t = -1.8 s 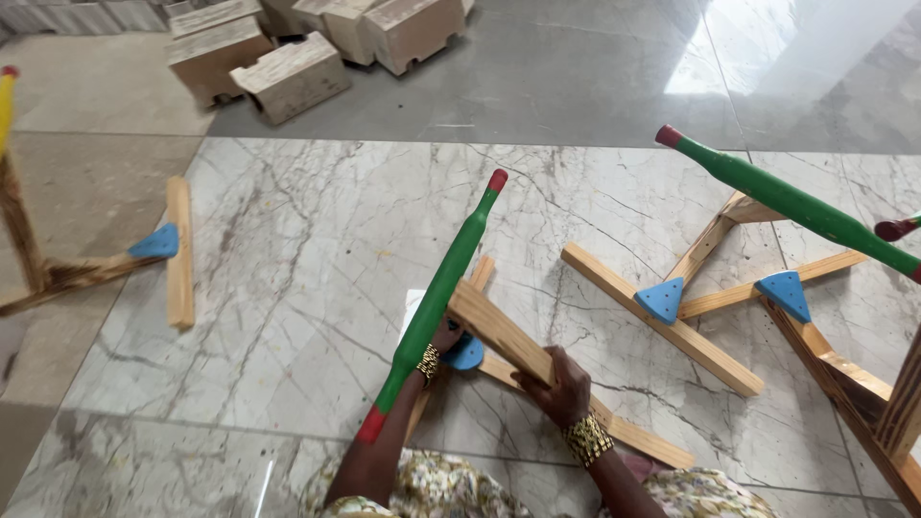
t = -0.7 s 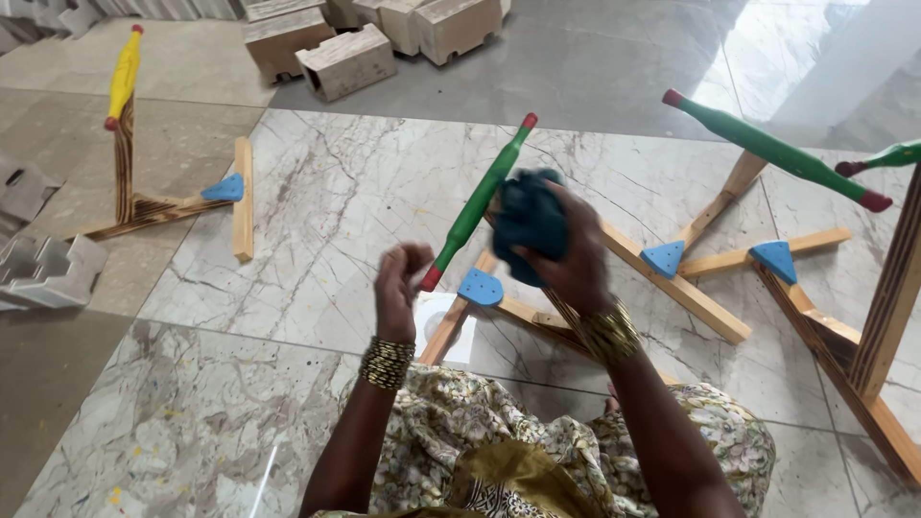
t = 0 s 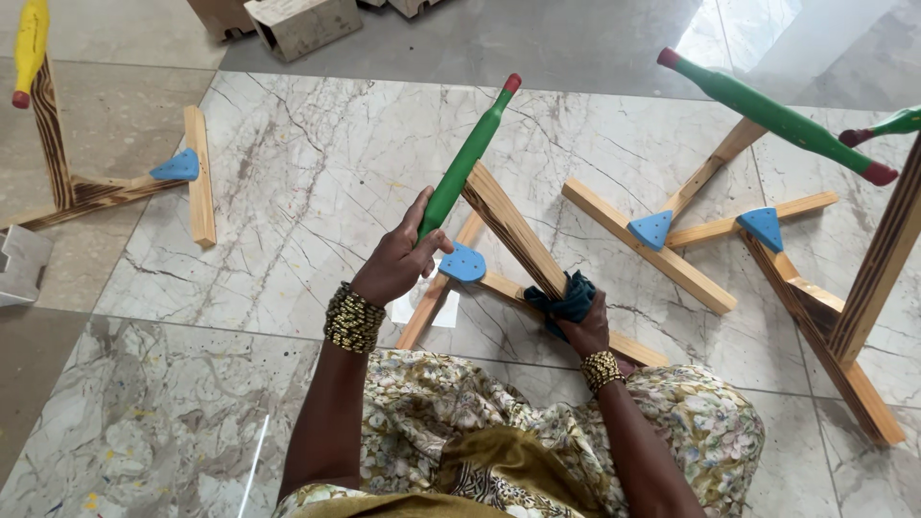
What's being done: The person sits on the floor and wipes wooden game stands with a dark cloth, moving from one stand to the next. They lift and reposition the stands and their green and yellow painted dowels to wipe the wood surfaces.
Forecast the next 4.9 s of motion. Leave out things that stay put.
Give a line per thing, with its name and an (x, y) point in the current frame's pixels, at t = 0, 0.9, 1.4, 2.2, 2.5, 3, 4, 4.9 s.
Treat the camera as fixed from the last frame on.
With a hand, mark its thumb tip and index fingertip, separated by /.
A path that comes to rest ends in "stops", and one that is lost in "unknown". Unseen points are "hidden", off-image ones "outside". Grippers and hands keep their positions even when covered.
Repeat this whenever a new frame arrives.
dark teal cloth: (564, 302) (513, 112) (539, 234) (538, 346) (509, 281) (558, 329) (565, 255) (491, 235)
wooden stand with green handle and rounded blue plate: (512, 230) (525, 240) (511, 218) (530, 238) (531, 240) (531, 237) (509, 212) (503, 224)
left hand: (441, 235)/(430, 189) (443, 240)/(433, 196) (443, 234)/(432, 192) (437, 229)/(432, 188) (440, 231)/(432, 188) (446, 232)/(435, 189) (369, 223)/(424, 199) (530, 227)/(547, 212)
right hand: (551, 313)/(587, 284) (522, 122)/(503, 69) (509, 256)/(553, 223) (531, 361)/(560, 324) (511, 302)/(498, 263) (550, 335)/(550, 329) (594, 274)/(608, 227) (607, 270)/(609, 258)

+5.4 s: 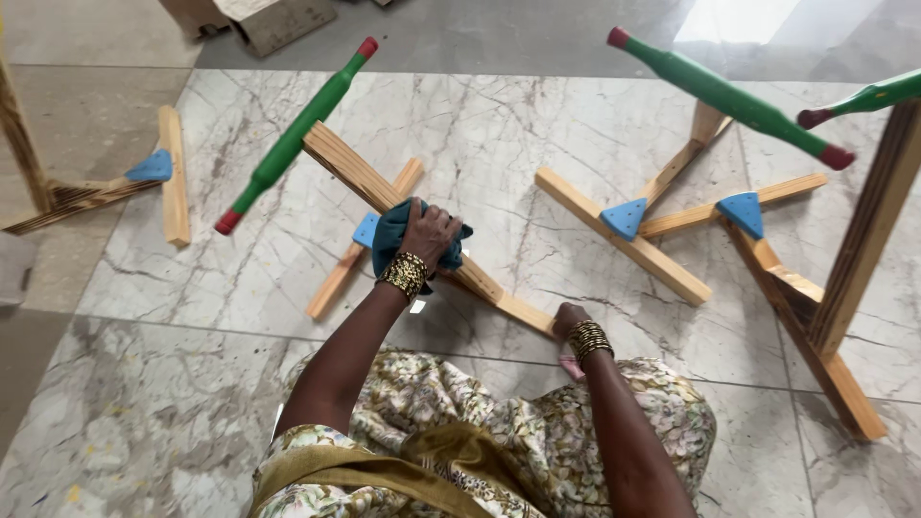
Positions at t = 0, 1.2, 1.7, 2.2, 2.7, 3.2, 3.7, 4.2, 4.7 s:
dark teal cloth: (412, 240) (373, 232) (339, 211) (413, 281) (447, 309) (524, 308) (408, 226) (545, 232) (466, 218)
wooden stand with green handle and rounded blue plate: (396, 206) (319, 184) (290, 156) (250, 163) stops
wooden stand with green handle and triangular blue plate: (699, 137) (699, 137) (690, 134) (599, 173) (476, 226) (448, 238) (451, 244) (454, 231) (453, 237)
left hand: (454, 227)/(465, 210) (381, 203)/(318, 193) (333, 190)/(289, 168) (427, 255)/(408, 250) (458, 286)/(432, 263) (438, 312)/(459, 276) (336, 190)/(367, 180) (353, 189)/(365, 183) (433, 219)/(426, 201)
right hand: (553, 325)/(557, 319) (481, 327)/(493, 309) (597, 206)/(631, 184) (535, 249)/(547, 239) (464, 293)/(463, 277) (518, 323)/(528, 275) (378, 249)/(362, 194) (530, 258)/(544, 196) (455, 246)/(460, 189)

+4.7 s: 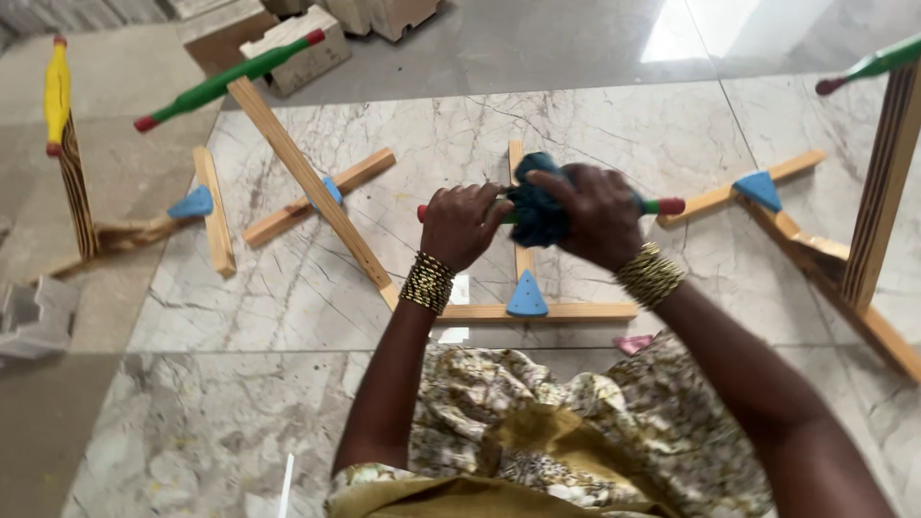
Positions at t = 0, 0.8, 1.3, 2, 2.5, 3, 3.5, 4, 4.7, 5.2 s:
dark teal cloth: (541, 200) (605, 199) (594, 204) (590, 189) (513, 278) (545, 281) (612, 278) (513, 176) (566, 173) (587, 164)
wooden stand with green handle and triangular blue plate: (522, 223) (517, 213) (517, 218) (528, 213) (533, 224) (535, 231) (536, 209) (531, 188) (521, 184) (518, 176)
left hand: (510, 205)/(498, 192) (529, 224)/(500, 202) (535, 198)/(515, 193) (501, 179)/(492, 195) (513, 283)/(496, 252) (510, 318)/(511, 295) (514, 282)/(515, 273) (466, 145)/(475, 126) (528, 199)/(493, 153) (515, 193)/(474, 174)
right hand: (529, 229)/(537, 173) (617, 225)/(598, 162) (582, 234)/(580, 164) (556, 222)/(587, 168) (520, 298)/(506, 259) (548, 299)/(542, 261) (604, 289)/(604, 256) (481, 185)/(475, 154) (563, 187)/(569, 141) (586, 173)/(594, 132)

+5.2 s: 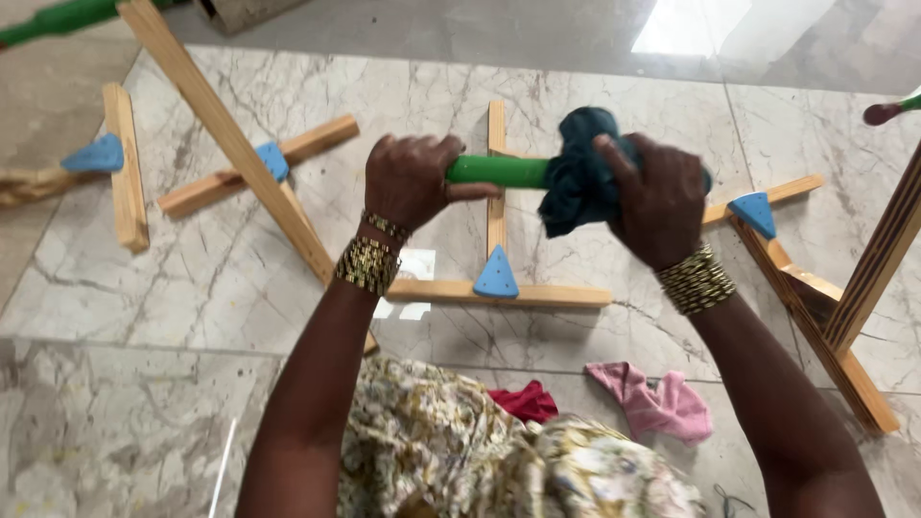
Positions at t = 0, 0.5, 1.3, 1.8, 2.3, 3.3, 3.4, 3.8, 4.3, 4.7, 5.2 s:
dark teal cloth: (587, 173) (480, 284) (573, 319) (514, 178) (537, 201) (773, 320) (756, 319) (485, 221) (603, 184) (540, 303) (535, 243)
wooden stand with green handle and triangular blue plate: (501, 176) (511, 170) (503, 204) (526, 225) (520, 231) (519, 225) (519, 225) (512, 226) (533, 172) (536, 151) (501, 173)
left hand: (495, 196)/(447, 166) (511, 198)/(493, 148) (533, 196)/(512, 146) (554, 276)/(526, 173) (541, 267)/(536, 205) (501, 290)/(496, 281) (485, 263)/(485, 246) (465, 195)/(458, 154) (504, 145)/(449, 98) (545, 237)/(499, 176) (468, 186)/(445, 161)
right hand: (583, 182)/(603, 135) (472, 286)/(446, 264) (569, 339)/(554, 303) (537, 201)/(529, 184) (513, 235)/(511, 206) (756, 324)/(820, 301) (724, 322)/(802, 280) (486, 223)/(470, 188) (634, 191)/(654, 153) (539, 303)/(551, 266) (541, 269)/(565, 224)

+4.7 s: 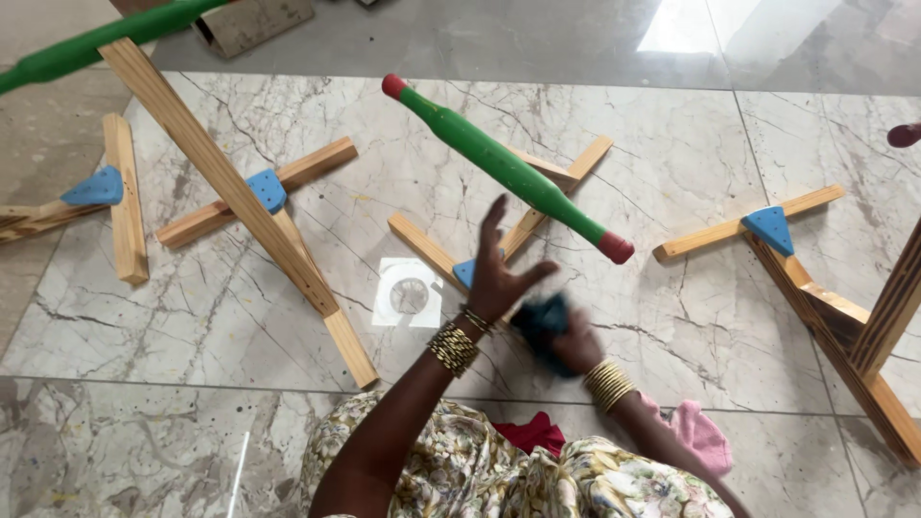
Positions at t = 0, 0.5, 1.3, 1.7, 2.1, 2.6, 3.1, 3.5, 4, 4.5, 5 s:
dark teal cloth: (547, 328) (538, 271) (529, 238) (473, 243) (565, 316) (486, 254) (505, 257) (518, 274) (494, 250) (560, 311) (607, 353)
wooden stand with green handle and triangular blue plate: (535, 178) (501, 199) (501, 217) (465, 229) (478, 241) (458, 225) (467, 230) (468, 230) (467, 224) (466, 234) (478, 243)
left hand: (548, 268)/(499, 204) (467, 214)/(443, 188) (476, 182)/(451, 165) (445, 187)/(435, 176) (444, 196)/(445, 186) (426, 185)/(434, 185) (449, 190)/(451, 187) (428, 175)/(422, 164) (433, 174)/(436, 170) (421, 179)/(416, 169) (413, 297)/(377, 284)
right hand: (545, 328)/(557, 289) (545, 299)/(569, 252) (540, 250)/(540, 194) (470, 274)/(493, 212) (576, 334)/(583, 294) (479, 272)/(489, 217) (491, 274)/(511, 218) (506, 287)/(525, 240) (481, 263)/(492, 213) (555, 323)/(573, 279) (604, 384)/(606, 330)

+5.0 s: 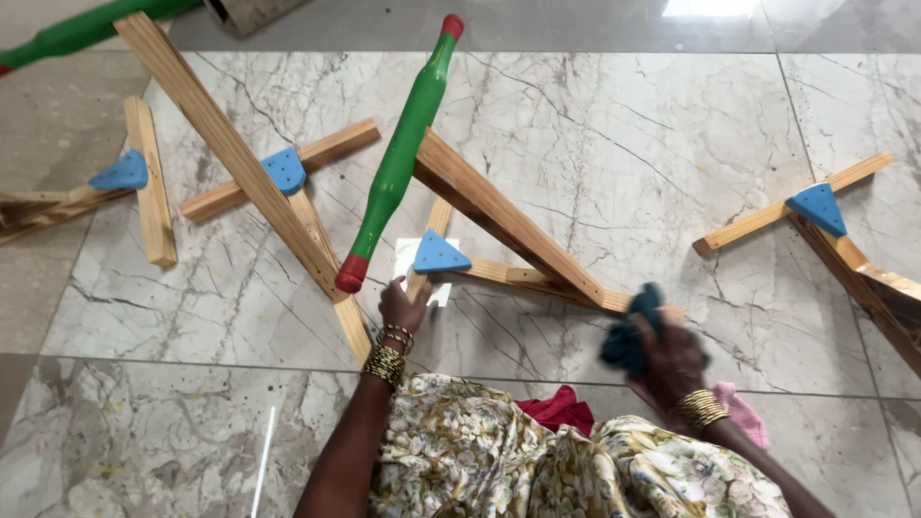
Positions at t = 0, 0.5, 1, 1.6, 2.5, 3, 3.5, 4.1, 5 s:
dark teal cloth: (636, 334) (501, 269) (554, 328) (651, 255) (536, 236) (446, 247) (423, 300) (450, 276) (429, 259)
wooden stand with green handle and triangular blue plate: (504, 222) (530, 220) (550, 234) (523, 230) (523, 230) (503, 226) (504, 222) (499, 258) (499, 255)
left hand: (437, 278)/(400, 265) (446, 296)/(426, 266) (452, 299)/(438, 263) (553, 287)/(508, 240) (511, 230)/(512, 218) (453, 213)/(425, 187) (416, 316)/(419, 278) (465, 227)/(444, 201) (428, 248)/(412, 224)
right hand: (632, 365)/(635, 310) (509, 266)/(500, 237) (578, 351)/(557, 333) (651, 250)/(644, 242) (564, 205)/(532, 215) (507, 266)/(522, 234) (507, 263)/(530, 236) (500, 306)/(525, 269) (503, 294)/(527, 265)

